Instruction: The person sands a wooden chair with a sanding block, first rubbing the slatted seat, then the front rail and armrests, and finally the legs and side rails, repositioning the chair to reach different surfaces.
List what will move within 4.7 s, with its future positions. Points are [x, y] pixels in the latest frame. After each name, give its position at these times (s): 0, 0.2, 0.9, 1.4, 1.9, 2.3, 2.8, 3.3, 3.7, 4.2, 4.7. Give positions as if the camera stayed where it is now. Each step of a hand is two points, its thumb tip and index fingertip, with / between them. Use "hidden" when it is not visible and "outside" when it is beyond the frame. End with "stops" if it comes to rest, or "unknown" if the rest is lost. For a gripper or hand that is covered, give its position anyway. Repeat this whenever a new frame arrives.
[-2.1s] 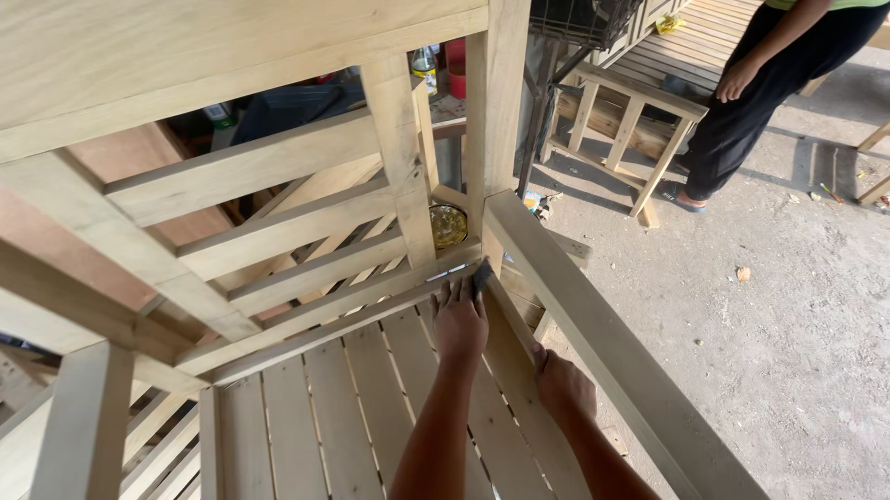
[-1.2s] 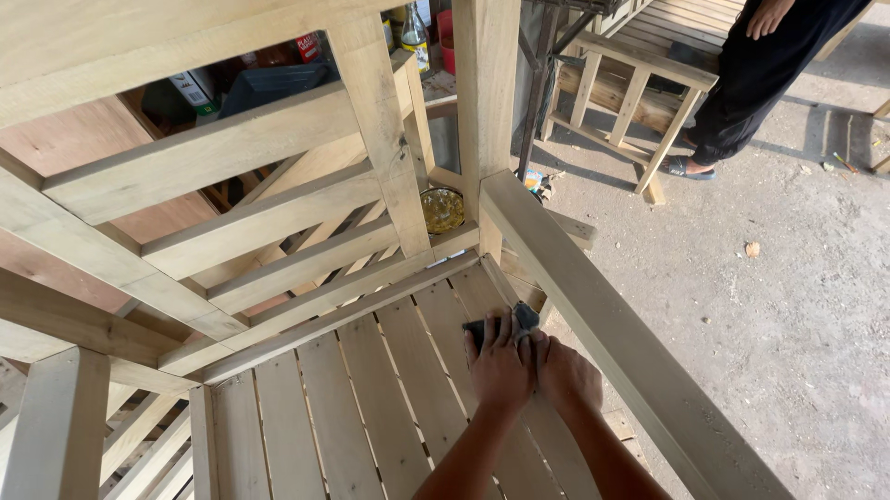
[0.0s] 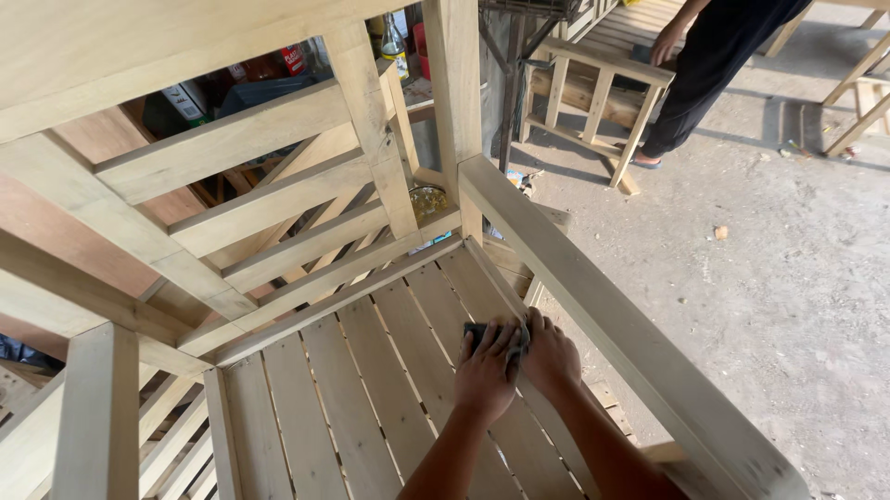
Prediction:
dark sandpaper pad: [496, 337] [529, 390] [430, 384] [429, 354] [307, 472] [352, 449] [367, 447] [365, 469] [338, 496] [359, 499] outside
left hand: [516, 357]/[519, 327] [549, 417]/[551, 385] [453, 410]/[451, 383] [441, 368]/[437, 351] [316, 457]/[309, 447] [364, 452]/[370, 438] [379, 450]/[373, 434] [375, 469]/[368, 453] [349, 492]/[339, 474] outside/[370, 470] [368, 499]/[350, 491]
right hand: [526, 337]/[536, 313] [549, 389]/[561, 346] [491, 385]/[487, 345] [456, 351]/[451, 331] [417, 403]/[415, 372] [403, 425]/[396, 392] [399, 434]/[397, 412] [396, 489]/[384, 448] [427, 472]/[411, 436] [445, 470]/[429, 434] [449, 470]/[432, 433]

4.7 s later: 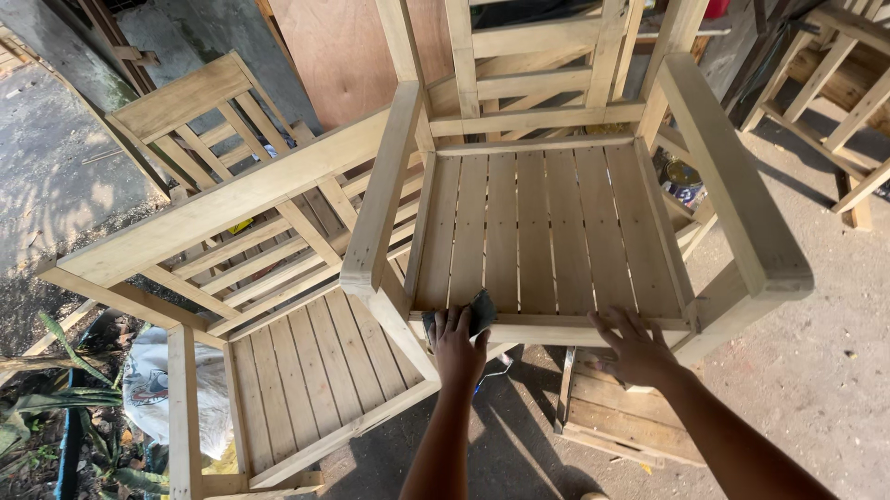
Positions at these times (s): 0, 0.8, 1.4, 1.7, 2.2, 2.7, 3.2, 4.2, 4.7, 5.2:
dark sandpaper pad: [463, 318] [438, 318] [458, 324] [450, 330] [445, 327] [442, 320] [463, 330] [437, 324] [441, 325] [571, 338]
left hand: [479, 326]/[464, 303] [449, 314]/[464, 295] [459, 337]/[478, 311] [455, 329]/[474, 315] [447, 336]/[458, 308] [442, 323]/[453, 304] [473, 335]/[492, 313] [444, 329]/[451, 310] [439, 329]/[442, 306] [546, 347]/[578, 322]
right hand: [591, 365]/[590, 310] [564, 359]/[569, 309] [560, 357]/[565, 307] [558, 357]/[561, 306] [560, 363]/[562, 306] [564, 364]/[568, 306] [570, 361]/[576, 306] [583, 362]/[591, 309] [586, 362]/[590, 312] [641, 335]/[638, 318]

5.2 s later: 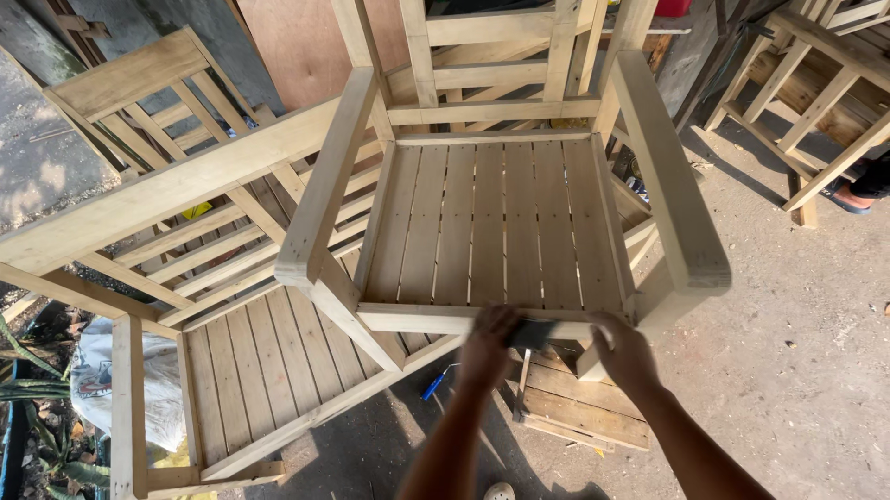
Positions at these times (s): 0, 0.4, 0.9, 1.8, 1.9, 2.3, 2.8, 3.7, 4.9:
dark sandpaper pad: [520, 331] [526, 314] [546, 314] [549, 327] [577, 325] [544, 328] [524, 326] [530, 298] [463, 302]
left hand: [497, 339]/[528, 315] [518, 318]/[530, 294] [532, 318]/[548, 290] [530, 322]/[565, 300] [557, 318]/[591, 301] [522, 315]/[561, 302] [506, 315]/[541, 299] [527, 308]/[552, 298] [453, 297]/[482, 284]
right hand: [587, 329]/[585, 312] [632, 308]/[684, 278] [611, 300]/[636, 278] [609, 300]/[632, 265] [606, 303]/[631, 270] [609, 304]/[638, 274] [616, 296]/[650, 275] [619, 291]/[648, 275] [620, 277]/[650, 259]

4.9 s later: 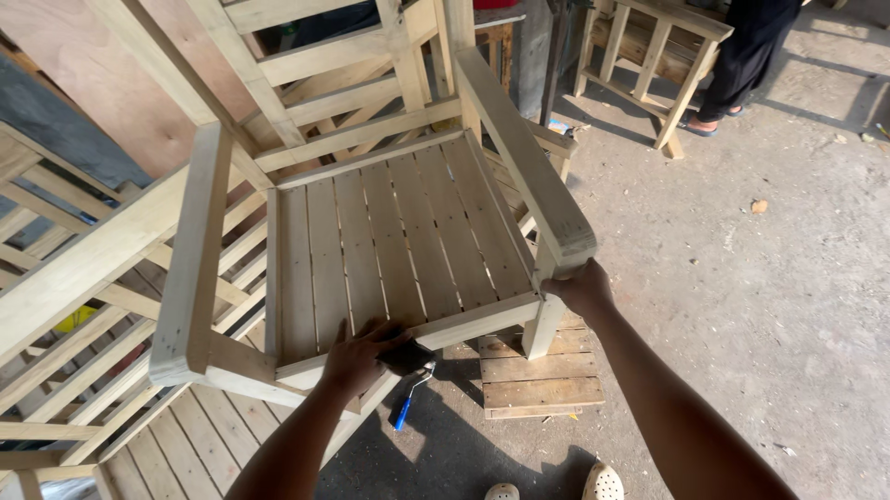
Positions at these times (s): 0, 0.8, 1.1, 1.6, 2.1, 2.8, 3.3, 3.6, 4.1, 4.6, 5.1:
dark sandpaper pad: [402, 356] [469, 328] [480, 326] [478, 321] [367, 350] [366, 349] [396, 372] [390, 330] [370, 269] [409, 213] [411, 208]
wooden slatted armchair: [389, 243] [389, 243] [389, 243] [389, 243] [389, 243] [402, 252] [426, 274] [421, 252] [413, 214] [429, 187] [434, 179]
left hand: [390, 355]/[415, 330] [458, 327]/[470, 304] [472, 340]/[484, 304] [459, 333]/[460, 298] [373, 362]/[355, 336] [391, 364]/[365, 354] [424, 392]/[397, 392] [420, 352]/[391, 355] [405, 290]/[372, 298] [448, 224]/[414, 244] [440, 215]/[418, 234]
right hand: [541, 284]/[562, 257] [543, 279]/[563, 254] [547, 279]/[568, 253] [539, 289]/[598, 268] [503, 327]/[507, 299] [492, 335]/[502, 315] [530, 344]/[542, 320] [528, 293]/[540, 276] [513, 231]/[522, 215] [524, 144]/[526, 135] [527, 141]/[522, 131]

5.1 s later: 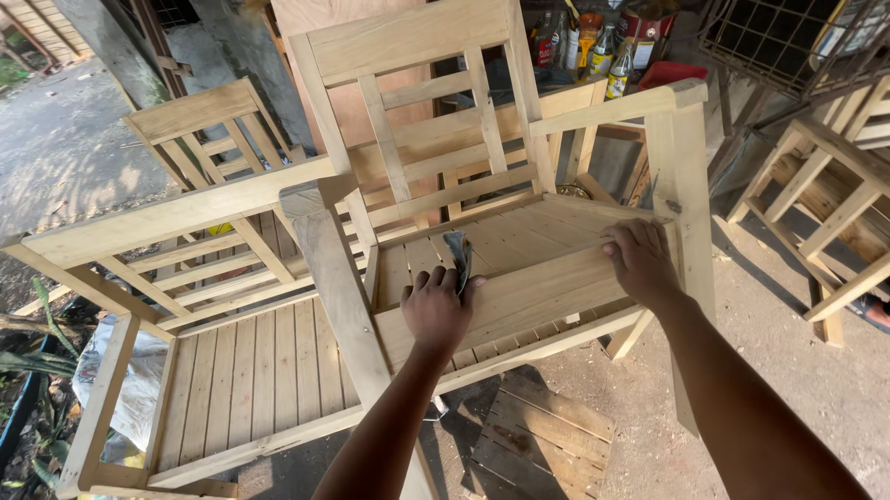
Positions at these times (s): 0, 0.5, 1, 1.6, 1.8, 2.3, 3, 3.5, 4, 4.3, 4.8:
dark sandpaper pad: [458, 260] [563, 269] [580, 279] [525, 310] [449, 316] [478, 317] [576, 316] [494, 310] [460, 300] [522, 277] [585, 272]
left hand: [479, 277]/[454, 285] [541, 287]/[543, 251] [539, 294]/[553, 252] [501, 316]/[500, 290] [458, 339]/[435, 301] [478, 343]/[455, 310] [547, 325]/[571, 285] [471, 336]/[477, 286] [449, 313]/[460, 272] [493, 300]/[498, 249] [551, 279]/[568, 242]
right hand: [604, 246]/[605, 234] [600, 275]/[602, 224] [612, 285]/[596, 219] [612, 251]/[588, 212] [603, 250]/[589, 211] [607, 255]/[590, 213] [612, 259]/[593, 216] [606, 260]/[590, 218] [606, 258]/[589, 217] [606, 255]/[587, 215] [594, 278]/[587, 218]

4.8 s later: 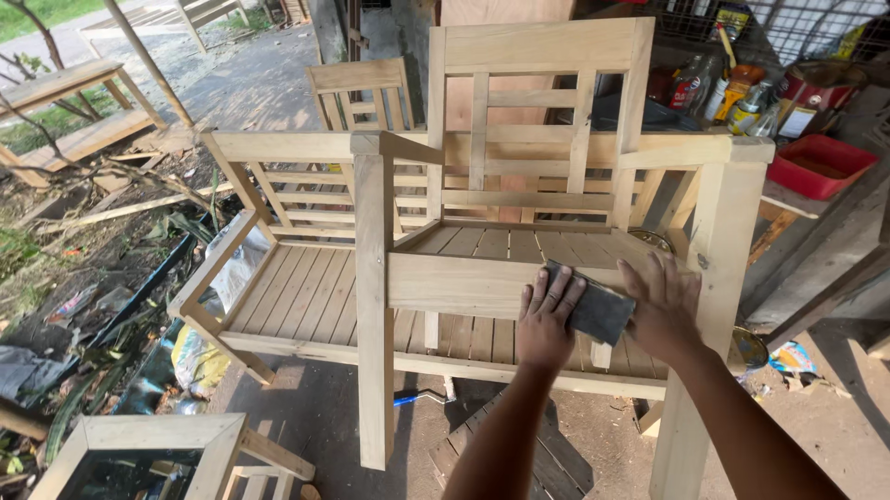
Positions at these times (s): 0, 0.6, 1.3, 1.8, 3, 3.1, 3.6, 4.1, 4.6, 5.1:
dark sandpaper pad: [591, 306] [651, 324] [667, 317] [680, 315] [628, 346] [599, 356] [597, 362] [523, 344] [653, 322] [655, 302]
left hand: [559, 301]/[584, 271] [627, 317]/[659, 302] [639, 312]/[670, 295] [653, 309]/[674, 295] [605, 343]/[640, 325] [584, 348]/[616, 334] [582, 350]/[610, 345] [509, 346]/[543, 334] [625, 314]/[661, 305] [627, 305]/[656, 293]
right hand: [610, 321]/[623, 261] [679, 330]/[730, 291] [680, 333]/[756, 289] [679, 330]/[754, 293] [701, 321]/[746, 290] [698, 320]/[746, 289] [702, 325]/[752, 290] [697, 323]/[747, 288] [696, 318]/[746, 284] [696, 325]/[741, 289]

